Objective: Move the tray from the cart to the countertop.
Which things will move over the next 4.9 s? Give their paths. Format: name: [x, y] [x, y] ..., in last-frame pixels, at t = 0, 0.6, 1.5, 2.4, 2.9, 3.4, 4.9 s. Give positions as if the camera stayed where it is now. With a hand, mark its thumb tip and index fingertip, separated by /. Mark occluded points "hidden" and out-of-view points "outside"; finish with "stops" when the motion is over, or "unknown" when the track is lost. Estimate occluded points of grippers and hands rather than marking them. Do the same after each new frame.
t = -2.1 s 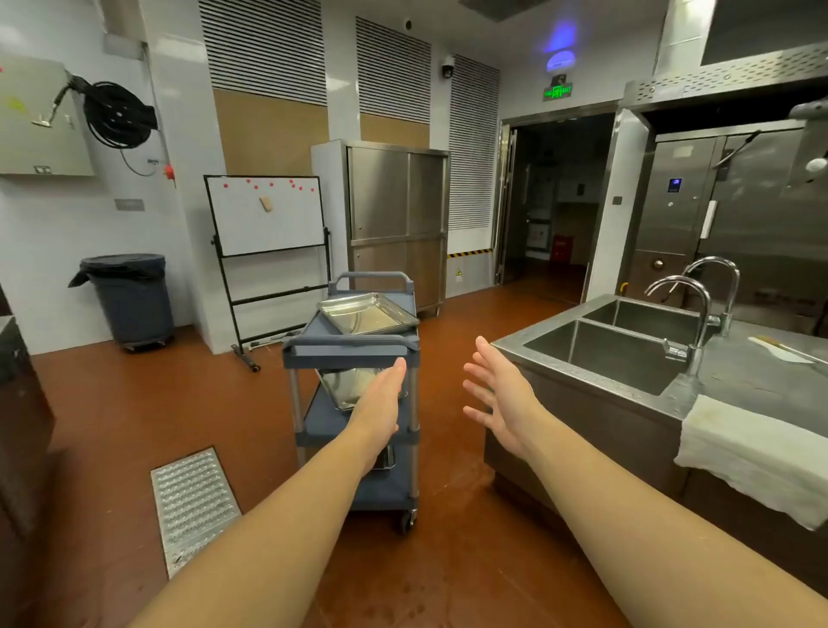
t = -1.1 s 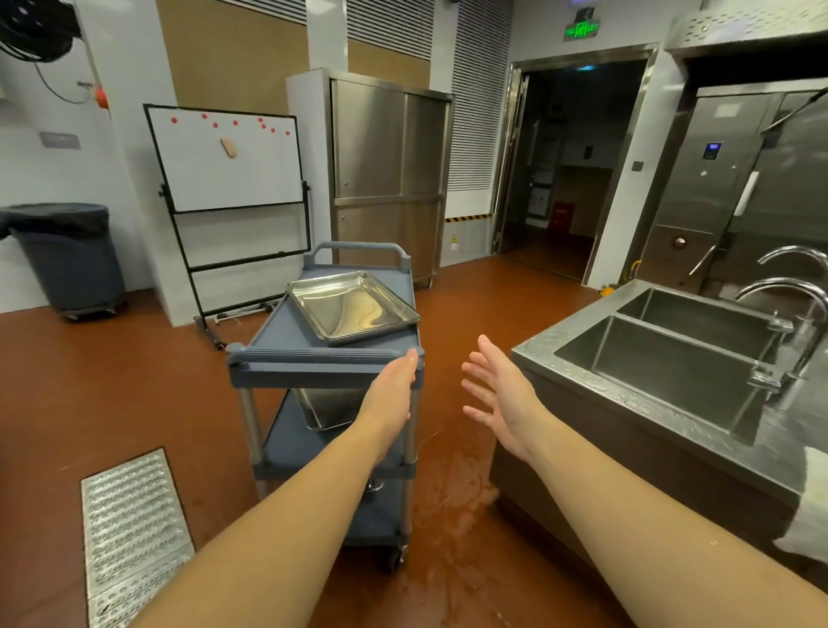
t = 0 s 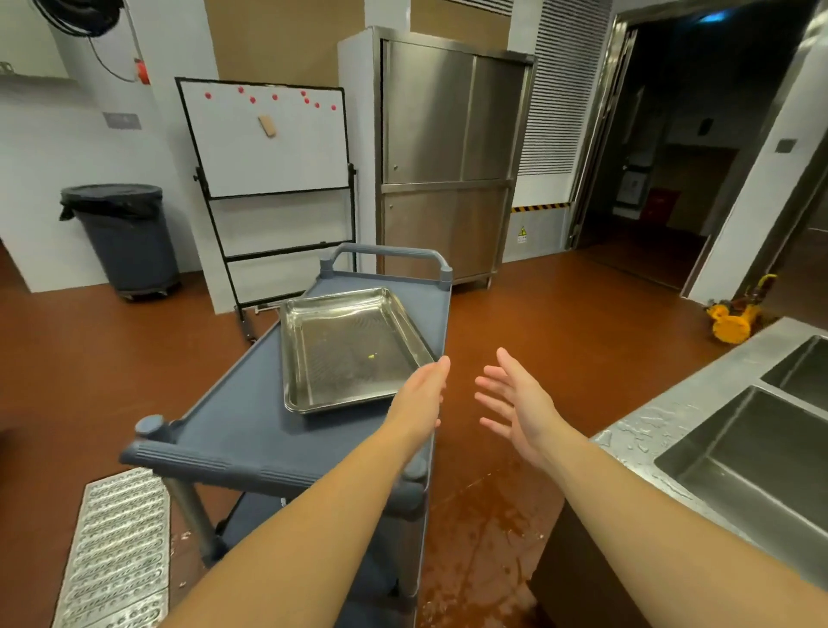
stainless steel tray: [353, 350] [353, 350] [357, 345] [358, 343] [362, 331] [376, 329] [449, 318]
left hand: [443, 357]/[444, 359] [411, 325]/[416, 337] [362, 396]/[366, 393] [367, 390]/[366, 394] [373, 364]/[376, 360] [407, 356]/[404, 354] [456, 371]/[446, 373]
right hand: [493, 350]/[478, 363] [447, 315]/[434, 331] [420, 377]/[417, 379] [401, 381]/[405, 386] [406, 359]/[404, 359] [418, 337]/[414, 350] [495, 367]/[495, 366]

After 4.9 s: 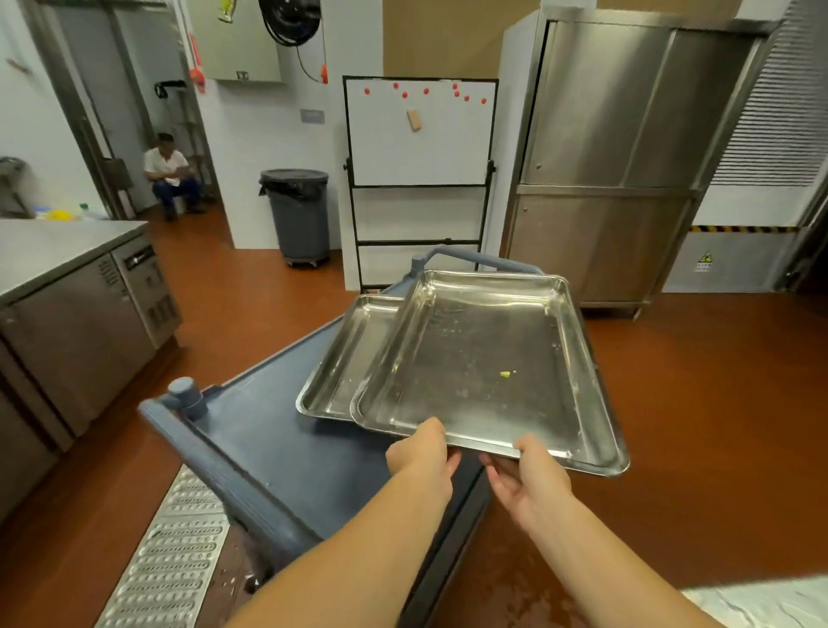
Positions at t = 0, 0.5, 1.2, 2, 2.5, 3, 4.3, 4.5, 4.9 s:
stainless steel tray: [489, 359] [348, 371] outside outside outside outside outside outside outside
left hand: [446, 435]/[439, 432] [291, 494]/[280, 494] outside outside outside outside outside outside outside
right hand: [505, 446]/[503, 446] [375, 490]/[370, 481] outside outside outside outside outside outside outside

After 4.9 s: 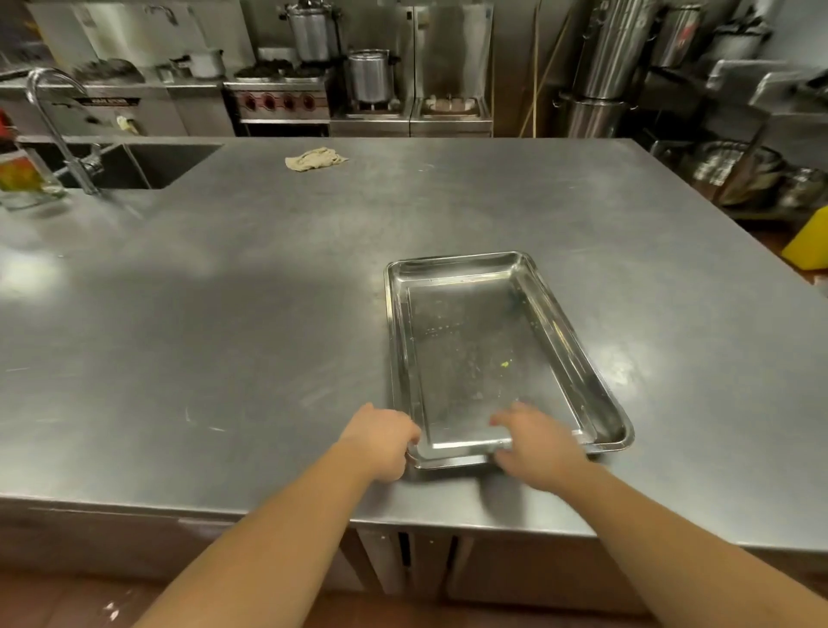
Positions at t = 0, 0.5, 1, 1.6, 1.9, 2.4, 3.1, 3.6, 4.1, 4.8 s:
stainless steel tray: [489, 352] [494, 364] [487, 363] [489, 365] [489, 365] [489, 365] [470, 359] [464, 350] [495, 349] [493, 346]
left hand: [395, 445]/[416, 441] [416, 439]/[453, 418] [425, 433]/[428, 429] [416, 432]/[416, 436] [418, 435]/[417, 442] [422, 440]/[422, 441] [403, 435]/[408, 434] [427, 420]/[425, 405] [456, 434]/[457, 415] [457, 428]/[465, 414]
right hand: [493, 443]/[491, 429] [561, 468]/[537, 464] [552, 443]/[542, 433] [552, 441]/[545, 439] [563, 441]/[551, 442] [564, 444]/[548, 438] [484, 437]/[488, 437] [469, 423]/[475, 416] [507, 440]/[503, 419] [523, 427]/[523, 420]

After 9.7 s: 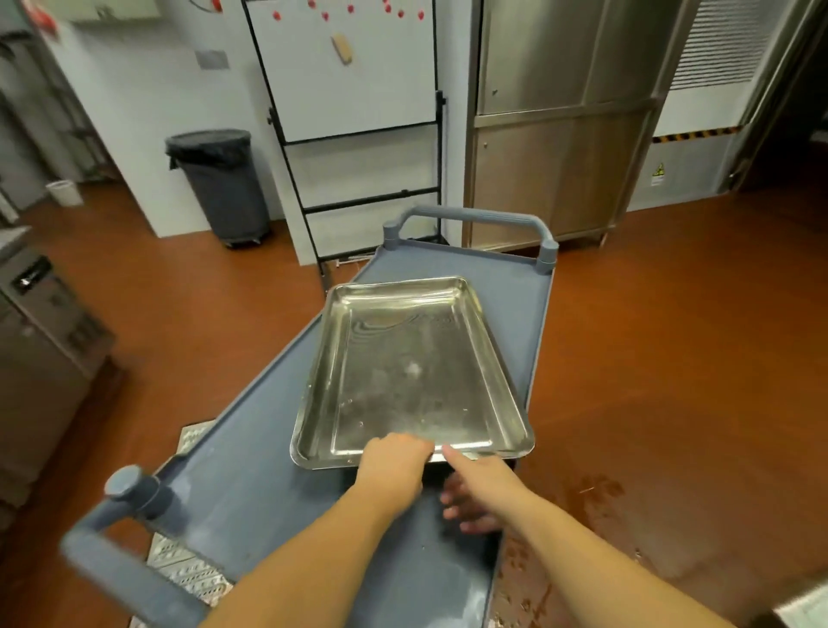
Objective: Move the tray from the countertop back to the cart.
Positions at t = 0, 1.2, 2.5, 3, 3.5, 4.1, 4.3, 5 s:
stainless steel tray: [408, 369] [404, 361] [252, 340] outside outside outside outside outside
left hand: [407, 462]/[422, 456] [351, 412]/[356, 429] [166, 500]/[175, 489] outside outside outside outside outside
right hand: [442, 446]/[443, 486] [415, 436]/[413, 428] [258, 462]/[252, 461] outside outside outside outside outside

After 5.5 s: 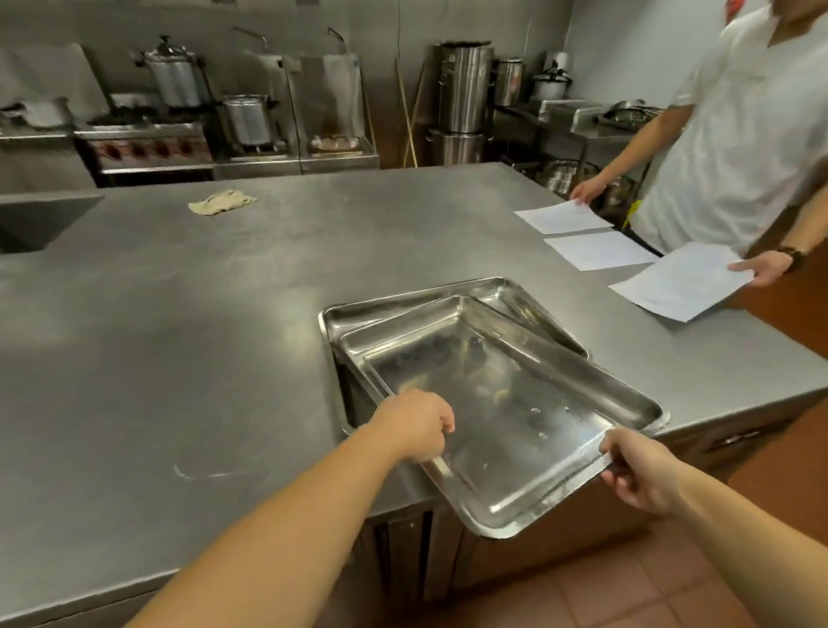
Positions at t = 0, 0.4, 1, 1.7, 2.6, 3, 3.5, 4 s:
stainless steel tray: [489, 401] [499, 375] [495, 351] [444, 358] [428, 345] [444, 340] [464, 339] [467, 339]
left hand: [432, 428]/[456, 427] [450, 421]/[448, 423] [510, 420]/[517, 416] [489, 411]/[495, 400] [461, 399]/[471, 376] [479, 394]/[489, 373] [499, 385]/[504, 371] [466, 401]/[458, 405]
right hand: [602, 456]/[612, 455] [624, 397]/[635, 392] [581, 307]/[591, 319] [536, 325]/[525, 312] [524, 299]/[518, 321] [532, 318]/[542, 323] [532, 371]/[526, 375] [525, 388]/[537, 382]

